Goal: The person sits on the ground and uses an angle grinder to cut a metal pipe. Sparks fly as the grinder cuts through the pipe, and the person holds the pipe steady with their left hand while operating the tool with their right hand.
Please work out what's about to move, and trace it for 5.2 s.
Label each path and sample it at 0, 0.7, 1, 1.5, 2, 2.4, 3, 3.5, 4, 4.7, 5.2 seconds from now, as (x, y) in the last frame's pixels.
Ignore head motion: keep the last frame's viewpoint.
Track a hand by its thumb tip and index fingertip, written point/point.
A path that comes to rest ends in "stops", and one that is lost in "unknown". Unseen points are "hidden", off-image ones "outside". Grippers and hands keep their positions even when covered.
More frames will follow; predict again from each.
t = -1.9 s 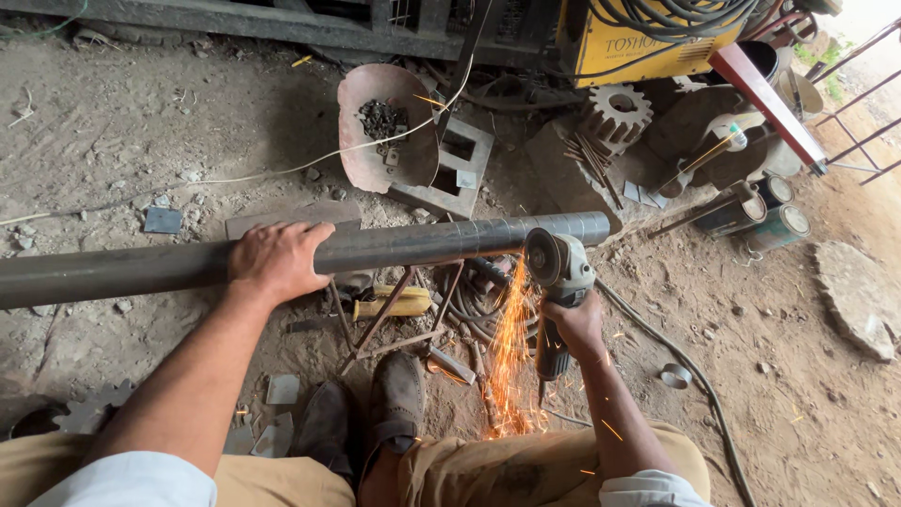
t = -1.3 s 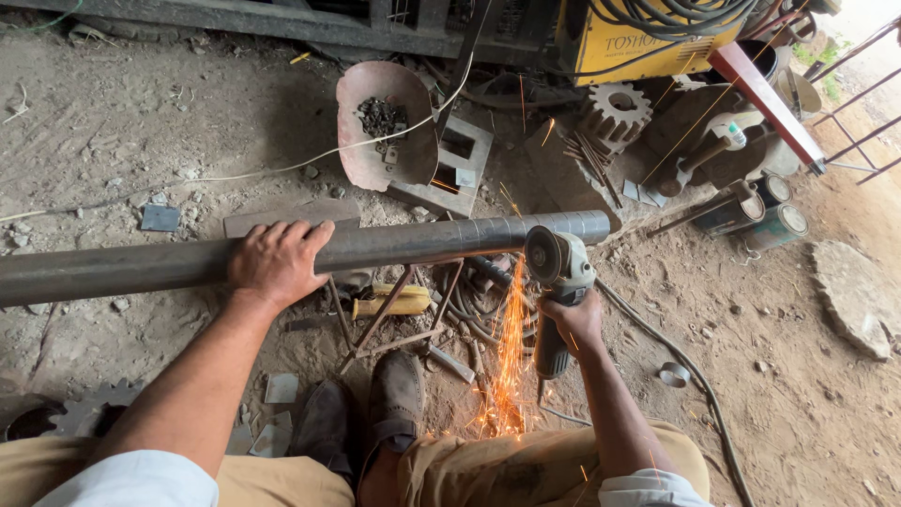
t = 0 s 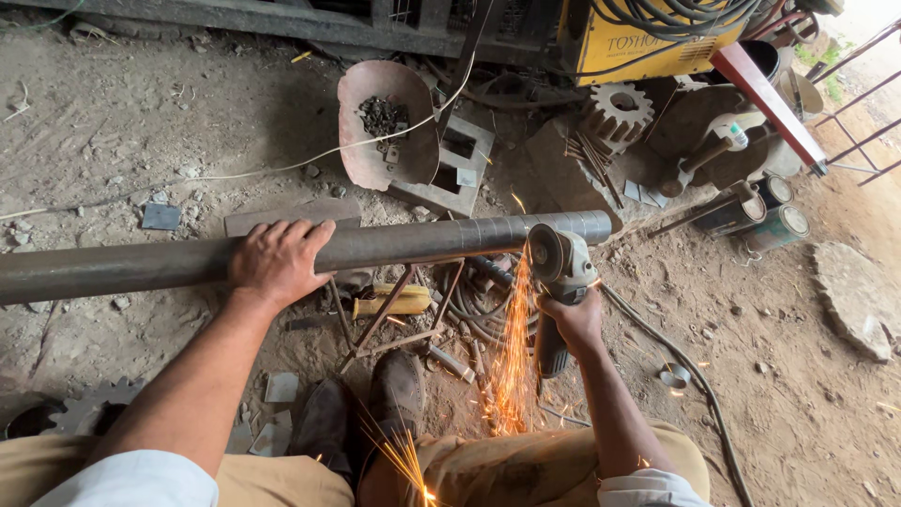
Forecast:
angle grinder: (563, 286) (561, 288) (561, 287) (561, 285) (563, 284) (564, 284) (563, 283) (563, 282) (560, 289) (552, 305) (552, 305)
right hand: (542, 305)/(553, 289) (542, 306)/(556, 292) (542, 302)/(553, 289) (543, 301)/(553, 289) (545, 301)/(552, 291) (545, 299)/(557, 285) (544, 300)/(558, 286) (546, 300)/(555, 288) (542, 307)/(556, 295) (534, 321)/(542, 310) (530, 320)/(539, 310)

